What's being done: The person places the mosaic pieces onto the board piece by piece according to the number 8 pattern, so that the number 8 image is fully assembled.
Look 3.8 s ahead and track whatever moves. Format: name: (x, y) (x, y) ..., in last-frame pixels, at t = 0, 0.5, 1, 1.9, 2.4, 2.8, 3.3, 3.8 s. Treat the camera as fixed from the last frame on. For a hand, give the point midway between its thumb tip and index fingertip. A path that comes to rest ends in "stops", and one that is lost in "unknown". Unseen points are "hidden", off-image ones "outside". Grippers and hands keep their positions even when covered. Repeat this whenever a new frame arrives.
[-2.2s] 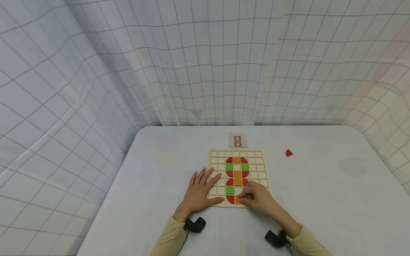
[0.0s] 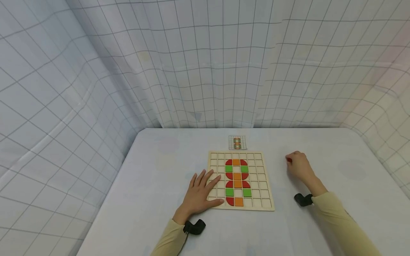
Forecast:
red quarter-circle mosaic tile: (289, 160) (291, 164) (288, 167) (264, 185) (251, 201) (248, 202) (247, 201) hidden
right hand: (281, 160) (283, 167) (281, 168) (257, 184) (246, 200) (243, 201) (242, 201) unknown

